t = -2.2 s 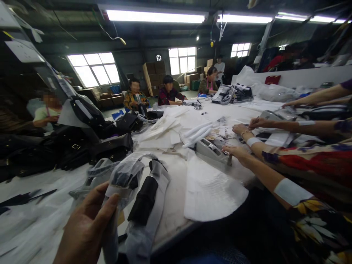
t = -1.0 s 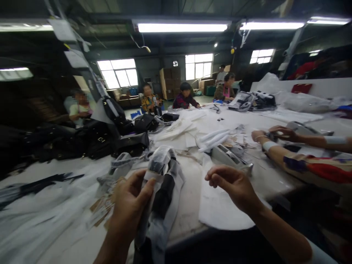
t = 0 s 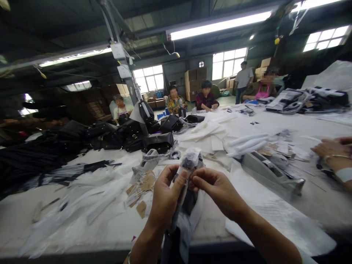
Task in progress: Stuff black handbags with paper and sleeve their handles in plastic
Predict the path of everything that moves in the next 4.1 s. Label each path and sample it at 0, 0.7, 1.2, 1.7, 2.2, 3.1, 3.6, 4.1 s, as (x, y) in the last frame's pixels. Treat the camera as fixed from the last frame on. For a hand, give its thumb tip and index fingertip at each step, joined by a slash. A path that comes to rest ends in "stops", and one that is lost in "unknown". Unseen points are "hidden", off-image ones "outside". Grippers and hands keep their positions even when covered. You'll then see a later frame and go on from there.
black handbag with sleeved buckle strap: (186, 194) (191, 191) (194, 182) (190, 184) (190, 191) stops
brown paper hang tag: hidden hidden hidden hidden hidden (149, 187) (158, 184) (143, 169)
right hand: (192, 179)/(190, 182) (195, 176)/(191, 175) (193, 176)/(195, 169) (186, 174)/(189, 166) (187, 172)/(184, 162) (199, 160)/(197, 153) (205, 181)/(201, 175) (198, 182)/(192, 179)

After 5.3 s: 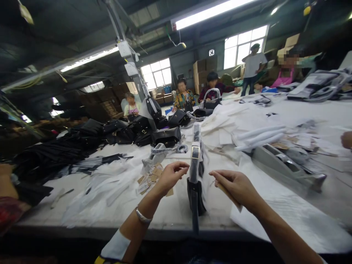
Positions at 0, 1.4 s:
brown paper hang tag: (230, 194) (197, 171)
right hand: (211, 173)/(208, 174) (200, 172)/(198, 170)

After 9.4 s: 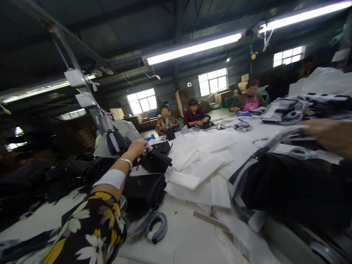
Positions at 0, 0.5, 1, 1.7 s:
black handbag with plastic-wrapped handle: (156, 159) (163, 160) hidden outside
left hand: (148, 147)/(146, 145) (130, 118)/(130, 116) outside/(135, 227) outside

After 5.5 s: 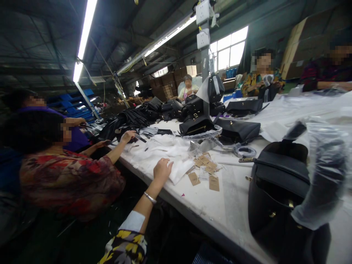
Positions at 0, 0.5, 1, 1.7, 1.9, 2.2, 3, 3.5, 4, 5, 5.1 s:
black handbag with plastic-wrapped handle: (289, 202) (289, 202) (289, 202) (284, 201) (284, 202) (283, 202) (284, 202) (291, 203) (285, 201) (283, 190) (276, 186)
clear plastic strap sleeve: (169, 160) (165, 155) (234, 250) (244, 250) (242, 263) outside outside outside outside (279, 231) (276, 224)
left hand: (173, 164)/(171, 162) (165, 156)/(163, 153) (232, 251)/(217, 202) (246, 239)/(238, 240) (244, 247)/(235, 247) (250, 258)/(245, 246) outside/(246, 261) outside outside/(258, 257) (285, 246)/(268, 226) (287, 250)/(268, 230)

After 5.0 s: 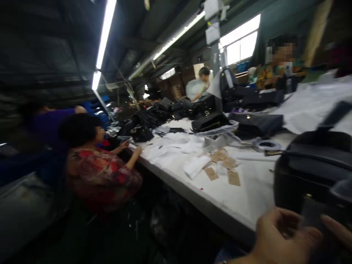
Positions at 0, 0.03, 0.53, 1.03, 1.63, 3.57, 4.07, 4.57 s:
black handbag with plastic-wrapped handle: (313, 180) (305, 177) (313, 180) (323, 184) (319, 188) hidden hidden hidden
clear plastic strap sleeve: (313, 220) (308, 214) (312, 218) (316, 222) (314, 247) hidden hidden hidden

